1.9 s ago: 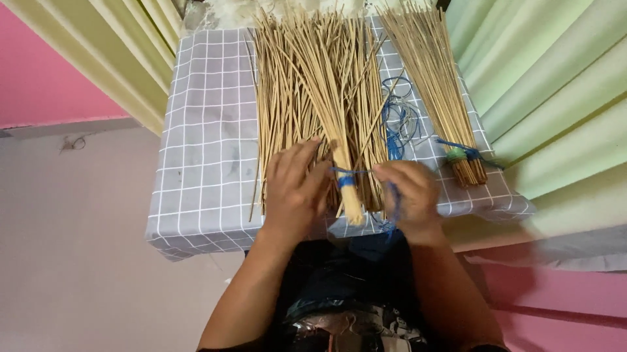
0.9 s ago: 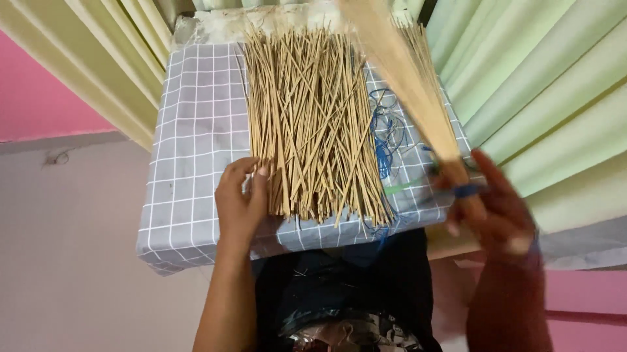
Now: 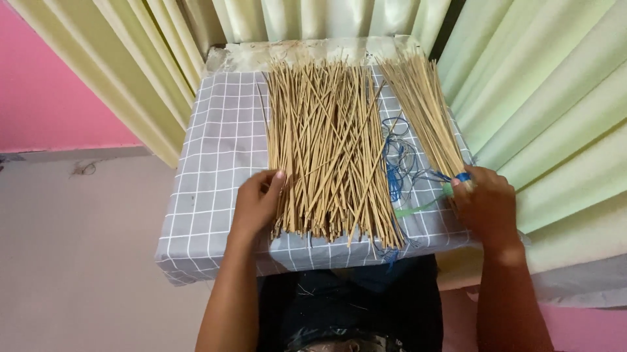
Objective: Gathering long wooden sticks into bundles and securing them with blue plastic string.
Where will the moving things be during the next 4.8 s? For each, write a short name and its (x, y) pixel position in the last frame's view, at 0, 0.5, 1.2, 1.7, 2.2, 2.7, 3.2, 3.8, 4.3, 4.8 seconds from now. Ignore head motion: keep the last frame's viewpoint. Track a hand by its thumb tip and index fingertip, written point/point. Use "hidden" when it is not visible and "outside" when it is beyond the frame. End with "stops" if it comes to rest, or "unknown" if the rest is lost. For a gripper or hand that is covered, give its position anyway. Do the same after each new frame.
large bunch of loose wooden sticks: hidden (280, 143) (275, 135) (255, 106) (240, 91) (233, 60) (185, 70) (282, 87) (307, 94) (360, 117)
left hand: (282, 175)/(280, 175) (290, 162)/(287, 176) (279, 161)/(277, 164) (263, 139)/(266, 139) (282, 112)/(274, 106) (273, 77)/(268, 84) (229, 108)/(227, 109) (304, 119)/(319, 141) (324, 138)/(332, 147) (354, 192)/(363, 197)
right hand: (458, 184)/(467, 169) (442, 221)/(450, 205) (433, 233)/(440, 220) (422, 237)/(426, 225) (414, 239)/(417, 225) (420, 241)/(422, 227) (412, 242)/(414, 227) (339, 174)/(335, 143) (336, 189)/(330, 196) (361, 180)/(354, 179)

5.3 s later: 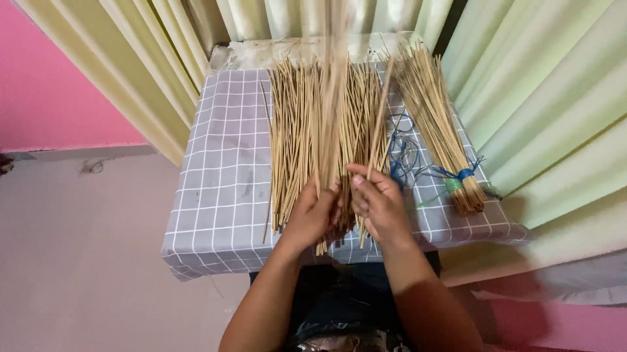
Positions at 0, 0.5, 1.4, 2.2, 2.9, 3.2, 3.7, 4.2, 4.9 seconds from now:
large bunch of loose wooden sticks: (332, 117) (347, 123) (357, 119) (358, 123) (364, 128) (368, 129) (369, 129) (373, 129) (389, 133)
left hand: (331, 187)/(336, 187) (350, 195)/(345, 197) (346, 192)/(343, 196) (348, 195)/(344, 200) (350, 198)/(346, 206) (346, 193)/(344, 207) (349, 193)/(341, 211) (347, 193)/(342, 216) (341, 203)/(349, 224)
right hand: (357, 178)/(349, 168) (358, 174)/(354, 174) (350, 175)/(351, 171) (353, 176)/(351, 176) (360, 175)/(359, 171) (360, 176)/(355, 175) (360, 176)/(353, 176) (361, 173)/(358, 166) (414, 165)/(395, 167)

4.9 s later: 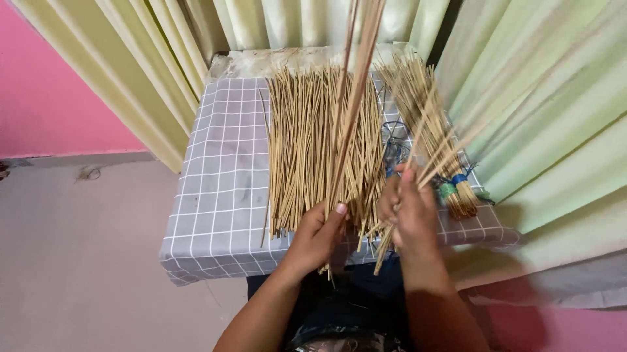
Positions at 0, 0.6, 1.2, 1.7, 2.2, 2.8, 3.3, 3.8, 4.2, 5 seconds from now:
large bunch of loose wooden sticks: (387, 137) (508, 155) (414, 151) (418, 137) (425, 139) (454, 150) (459, 146) (454, 143) (454, 142) (449, 143)
left hand: (340, 205)/(348, 226) (302, 194)/(313, 213) (332, 246)/(344, 244) (347, 211)/(360, 216) (351, 201)/(357, 223) (344, 202)/(354, 221) (345, 206)/(357, 225) (347, 215)/(362, 226) (343, 209)/(351, 229) (336, 211)/(345, 234)
right hand: (411, 168)/(393, 170) (464, 161)/(444, 159) (387, 191)/(378, 184) (364, 183)/(356, 189) (361, 183)/(359, 179) (385, 172)/(375, 168) (384, 175)/(372, 176) (376, 178)/(367, 180) (380, 177)/(372, 167) (381, 176)/(369, 169)

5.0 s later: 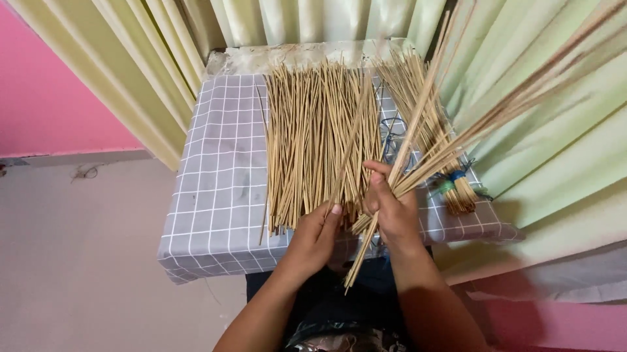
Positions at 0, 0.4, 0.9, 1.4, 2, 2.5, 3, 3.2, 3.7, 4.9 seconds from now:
large bunch of loose wooden sticks: (446, 139) (431, 128) (427, 138) (427, 138) (486, 170) (534, 172) (495, 125) (501, 131) (476, 108) (477, 113)
small handful of wooden sticks: hidden hidden hidden hidden hidden hidden hidden hidden (276, 148) (262, 132)
left hand: (333, 209)/(343, 232) (334, 208)/(353, 233) (337, 211)/(351, 241) (345, 213)/(354, 245) (379, 251)/(348, 228) (372, 263)/(365, 222) (284, 185)/(274, 186) (289, 178)/(279, 180) (276, 170)/(268, 177) (268, 166)/(259, 163)
right hand: (378, 174)/(366, 167) (363, 175)/(354, 176) (358, 185)/(354, 186) (365, 184)/(359, 181) (408, 190)/(377, 210) (514, 171)/(495, 205) (426, 173)/(427, 192) (433, 180)/(432, 195) (423, 176)/(419, 203) (425, 176)/(421, 207)

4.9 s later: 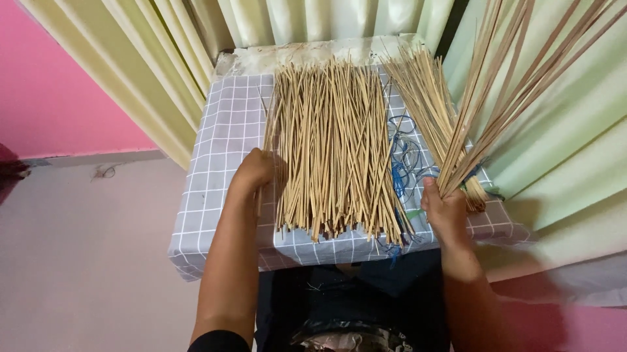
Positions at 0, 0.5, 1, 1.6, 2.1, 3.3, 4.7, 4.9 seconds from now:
large bunch of loose wooden sticks: (485, 112) (489, 114) (501, 112) (449, 129) (467, 134) (468, 131) (474, 137) (470, 137)
small handful of wooden sticks: (268, 132) (225, 91) (259, 104) (357, 125) (352, 125) (388, 135) (381, 146) (404, 146)
left hand: (274, 166)/(266, 163) (239, 131)/(252, 130) (265, 161)/(275, 160) (349, 205)/(361, 217) (337, 203)/(351, 201) (354, 219)/(358, 232) (347, 216)/(350, 238) (354, 221)/(351, 244)
right hand: (432, 177)/(427, 208) (435, 176)/(425, 205) (441, 168)/(433, 189) (359, 191)/(354, 199) (377, 185)/(369, 187) (369, 194)/(368, 190) (388, 187)/(377, 187) (374, 193)/(368, 187)

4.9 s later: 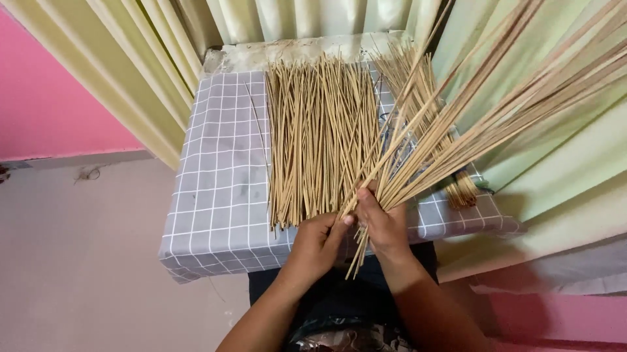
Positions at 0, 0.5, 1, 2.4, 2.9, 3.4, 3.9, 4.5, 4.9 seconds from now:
large bunch of loose wooden sticks: (460, 132) (465, 137) (549, 165) (512, 119) (516, 128) (439, 106) (493, 140) (475, 126) (460, 127)
thin handful of wooden sticks: hidden hidden hidden (272, 147) (245, 102) (361, 127) (341, 129) (342, 139) (344, 139)
left hand: (348, 217)/(346, 241) (380, 259)/(356, 238) (330, 229)/(325, 218) (276, 170)/(273, 175) (247, 144)/(254, 152) (340, 206)/(345, 206) (329, 201)/(339, 216) (329, 202)/(339, 218) (336, 205)/(345, 228)
right hand: (368, 189)/(361, 183) (372, 198)/(370, 196) (506, 151)/(498, 184) (426, 176)/(424, 202) (434, 175)/(426, 207) (359, 192)/(354, 184) (382, 180)/(372, 180) (371, 184)/(367, 183) (363, 186)/(358, 185)

